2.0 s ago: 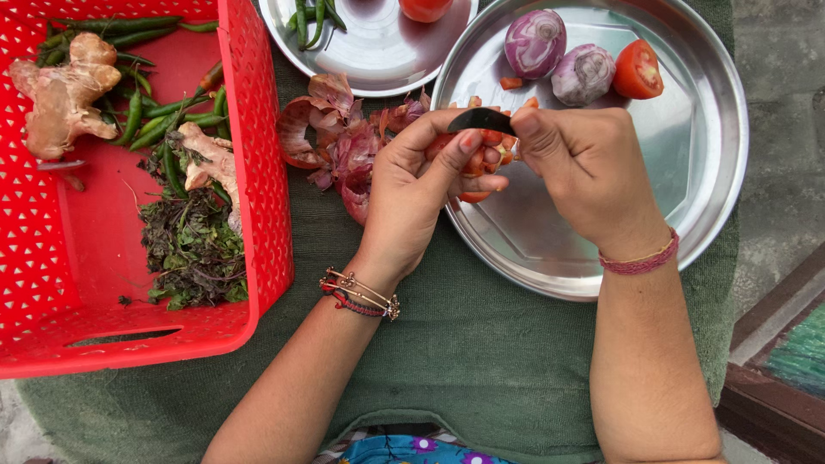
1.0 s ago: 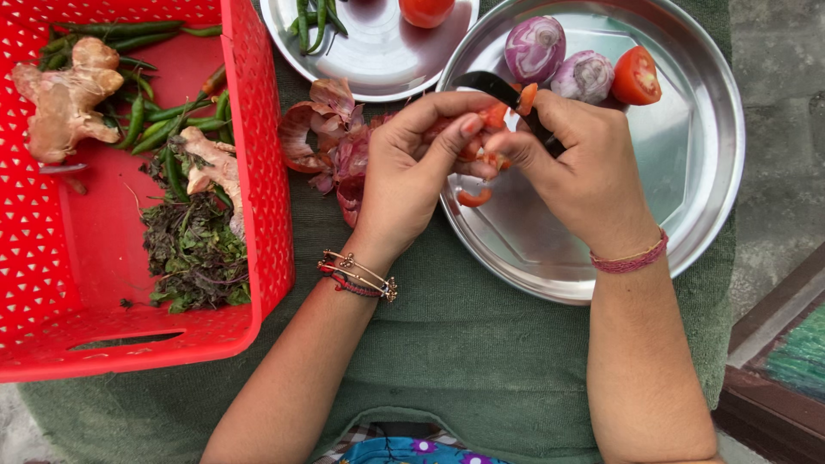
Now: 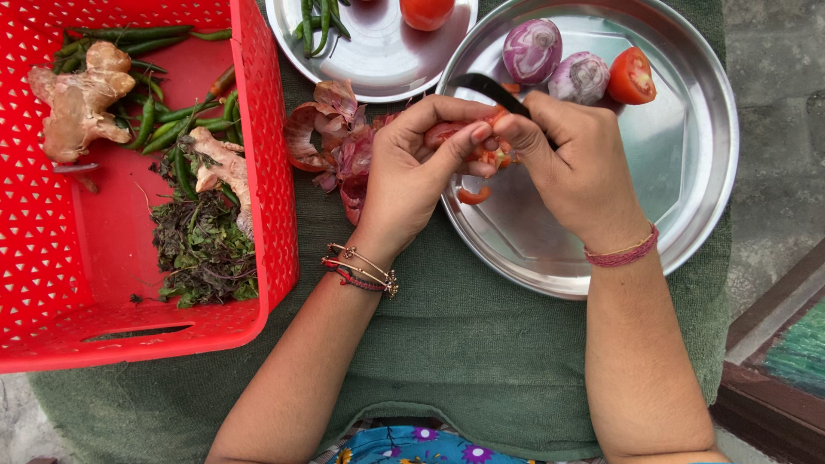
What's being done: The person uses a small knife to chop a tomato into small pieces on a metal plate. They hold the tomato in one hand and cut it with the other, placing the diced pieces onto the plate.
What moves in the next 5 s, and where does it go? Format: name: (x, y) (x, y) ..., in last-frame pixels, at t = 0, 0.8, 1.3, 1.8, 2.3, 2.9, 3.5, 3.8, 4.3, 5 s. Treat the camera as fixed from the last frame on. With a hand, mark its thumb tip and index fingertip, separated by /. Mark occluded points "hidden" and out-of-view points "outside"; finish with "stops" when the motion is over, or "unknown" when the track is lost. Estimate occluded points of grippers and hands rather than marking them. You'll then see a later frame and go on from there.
small black curved knife: (511, 102) (487, 110) (519, 104) (512, 131) (510, 113) (498, 130) (496, 129) (504, 113) (508, 121) (510, 109)
partly cut tomato piece: (464, 134) (455, 132) (471, 123) (491, 133) (478, 128) (493, 140) (488, 118) (487, 133) (492, 131) (493, 128)
left hand: (477, 128)/(489, 114) (468, 132)/(474, 98) (466, 124)/(459, 64) (469, 129)/(486, 102) (467, 126)/(471, 93) (476, 139)/(480, 109) (479, 137)/(482, 83) (475, 126)/(474, 102) (475, 131)/(472, 114) (476, 135)/(488, 109)
right hand: (499, 123)/(509, 149) (499, 122)/(495, 138) (480, 148)/(528, 150) (477, 158)/(517, 162) (504, 135)/(512, 153) (466, 185)/(525, 175) (482, 148)/(500, 163) (504, 127)/(509, 158) (485, 146)/(490, 145) (479, 151)/(496, 137)

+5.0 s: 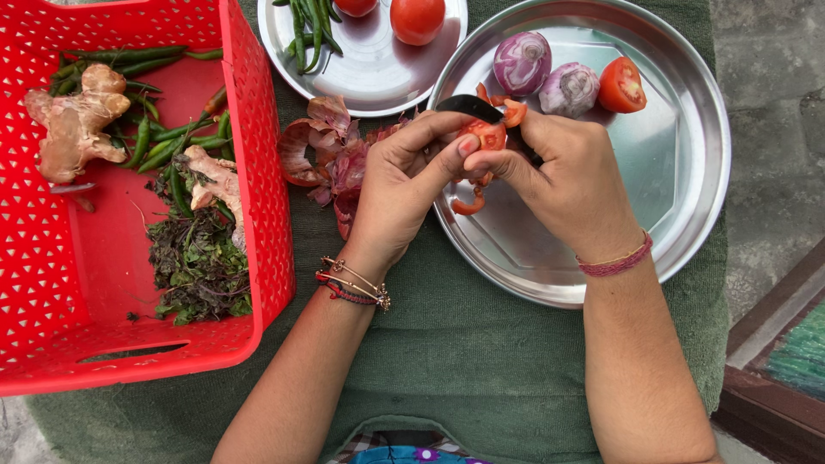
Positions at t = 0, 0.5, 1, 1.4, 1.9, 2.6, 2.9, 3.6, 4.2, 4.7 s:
small black curved knife: (498, 119) (485, 133) (507, 115) (496, 126) (495, 136) (503, 118) (497, 122) (496, 134) (494, 138) (506, 115)
left hand: (466, 145)/(477, 118) (458, 135)/(456, 102) (456, 132)/(463, 108) (462, 142)/(476, 122) (460, 141)/(471, 116) (458, 130)/(475, 119) (467, 143)/(482, 126) (461, 144)/(471, 113) (463, 141)/(475, 106) (464, 139)/(469, 120)
right hand: (468, 161)/(486, 146) (481, 150)/(486, 164) (474, 172)/(523, 163) (464, 175)/(511, 160) (465, 166)/(502, 170) (489, 140)/(524, 161) (458, 192)/(518, 168) (465, 158)/(507, 166) (474, 157)/(490, 161) (486, 150)/(509, 155)

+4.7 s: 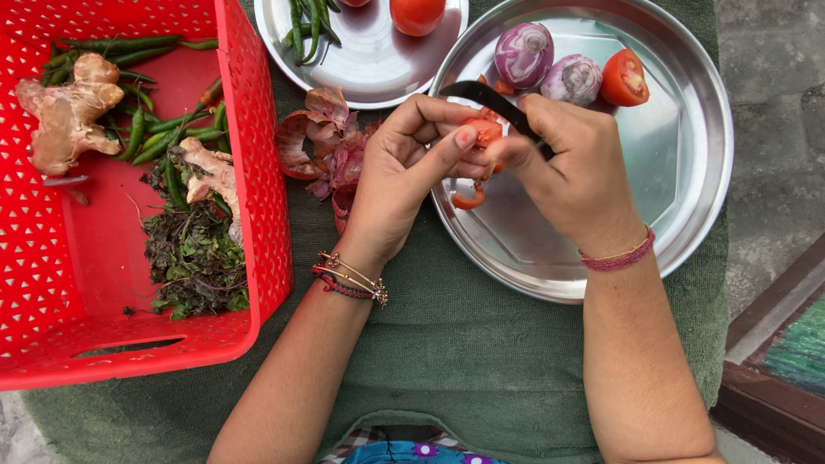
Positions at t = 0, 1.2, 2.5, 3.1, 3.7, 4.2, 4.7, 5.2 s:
small black curved knife: (509, 111) (499, 111) (499, 119) (486, 127) (503, 116) (495, 120) (491, 121) (486, 115)
left hand: (466, 135)/(472, 116) (469, 136)/(481, 120) (464, 135)/(480, 124) (460, 135)/(481, 113) (468, 135)/(481, 120) (464, 138)/(480, 128) (464, 137)/(477, 124) (466, 142)/(482, 130)
right hand: (488, 146)/(511, 152) (472, 161)/(505, 146) (468, 169)/(509, 157) (468, 151)/(486, 155) (477, 148)/(498, 147) (473, 146)/(485, 139) (480, 144)/(476, 142) (477, 149)/(487, 149)

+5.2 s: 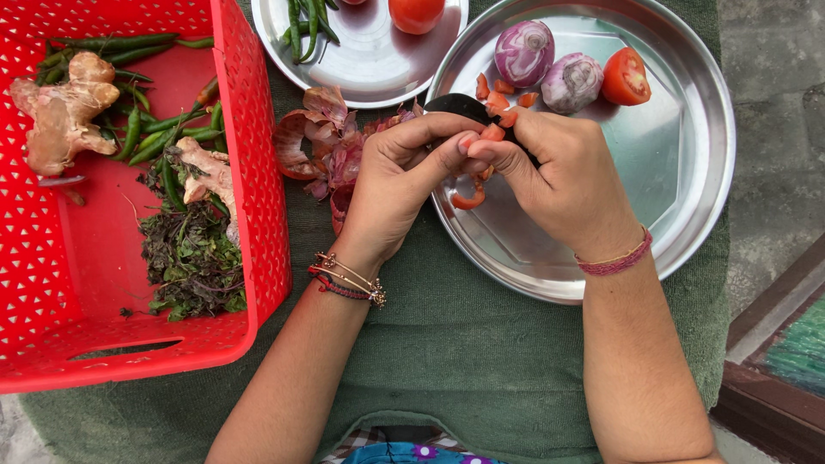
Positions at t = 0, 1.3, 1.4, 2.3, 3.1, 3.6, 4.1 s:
small black curved knife: (485, 113) (587, 44) (586, 45) (514, 87) (495, 99) (484, 112) (490, 118)
left hand: (465, 141)/(481, 129) (469, 204)/(470, 142) (468, 205)/(460, 142) (482, 146)/(486, 129) (475, 143)/(478, 121) (476, 146)/(475, 127) (480, 148)/(480, 129)
right hand: (476, 148)/(486, 148) (624, 62)/(573, 138) (625, 65)/(573, 139) (530, 102)/(521, 129) (492, 134)/(500, 153) (496, 130)/(502, 166) (515, 119)/(513, 178)

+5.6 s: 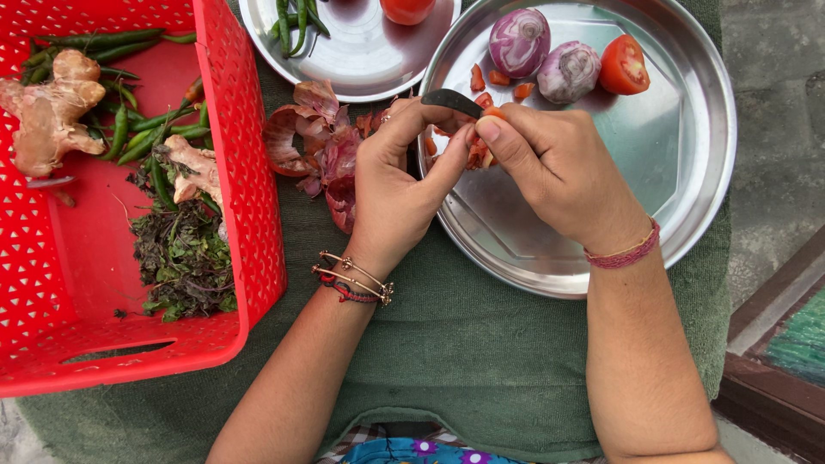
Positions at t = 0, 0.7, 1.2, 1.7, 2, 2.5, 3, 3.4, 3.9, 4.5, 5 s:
small black curved knife: (469, 107) (535, 92) (644, 112) (567, 117) (626, 97) (607, 105) (591, 157) (558, 138) (564, 137) (574, 181) (643, 52)
tomato half: (623, 66) (623, 66) (623, 66) (623, 66) (623, 66) (623, 66) (623, 66) (623, 66) (623, 66) (623, 66) (606, 79)
peeled purple onion: (520, 43) (520, 43) (520, 43) (520, 43) (555, 26) (582, 5) (589, 12) stops
pale peeled onion: (569, 72) (569, 72) (579, 39) (643, 22) stops
pile of diced tomato: (477, 147) (477, 147) (477, 147) (477, 147) (477, 147) (477, 147) (477, 147) (485, 129) stops
left hand: (469, 133)/(464, 123) (465, 133)/(473, 108) (431, 148)/(468, 107) (425, 156)/(470, 110) (426, 158)/(470, 111) (425, 159)/(472, 112) (426, 157)/(468, 110) (426, 156)/(465, 110) (426, 156)/(465, 113) (432, 154)/(463, 113) (463, 145)/(473, 84)
right hand: (486, 124)/(485, 154) (581, 69)/(534, 147) (723, 35)/(583, 65) (663, 45)/(511, 69) (733, 9)/(579, 57) (684, 43)/(570, 49) (620, 38)/(560, 69) (566, 67)/(498, 87) (585, 55)/(526, 72) (569, 77)/(550, 56) (579, 103)/(627, 72)

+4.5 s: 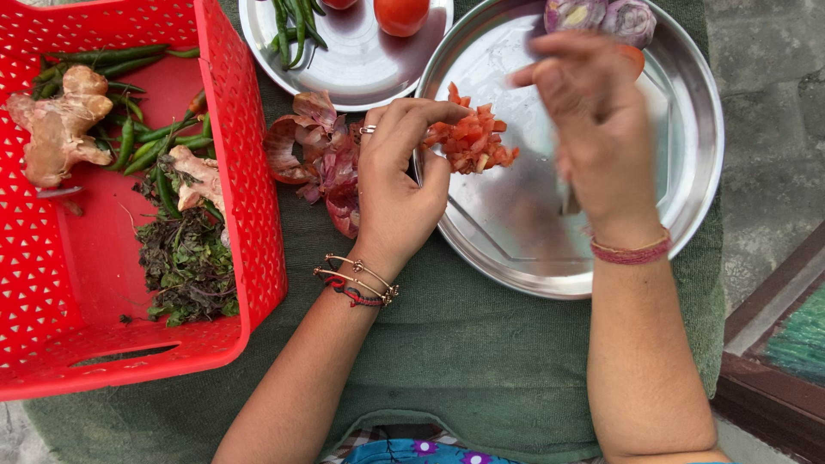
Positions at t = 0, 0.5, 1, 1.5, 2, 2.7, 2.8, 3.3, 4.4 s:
small black curved knife: (566, 180) (631, 56) (567, 111) (547, 88) (532, 94) (485, 120) (478, 118) (470, 123) (501, 113)
tomato half: (628, 61) (594, 81) (483, 131) (455, 125) (473, 127) (474, 134) (472, 128) (463, 115) (451, 140)
left hand: (428, 157)/(457, 116) (458, 147)/(466, 88) (450, 134)/(468, 101) (432, 123)/(445, 64) (436, 129)/(464, 91) (429, 135)/(463, 110) (436, 143)/(451, 105) (460, 158)/(428, 104) (451, 125)/(467, 115)
right hand: (557, 80)/(540, 60) (571, 106)/(617, 75) (477, 178)/(527, 85) (546, 127)/(544, 103) (472, 194)/(534, 133) (457, 195)/(501, 154) (469, 176)/(488, 145) (468, 161)/(488, 155) (476, 167)/(527, 149)

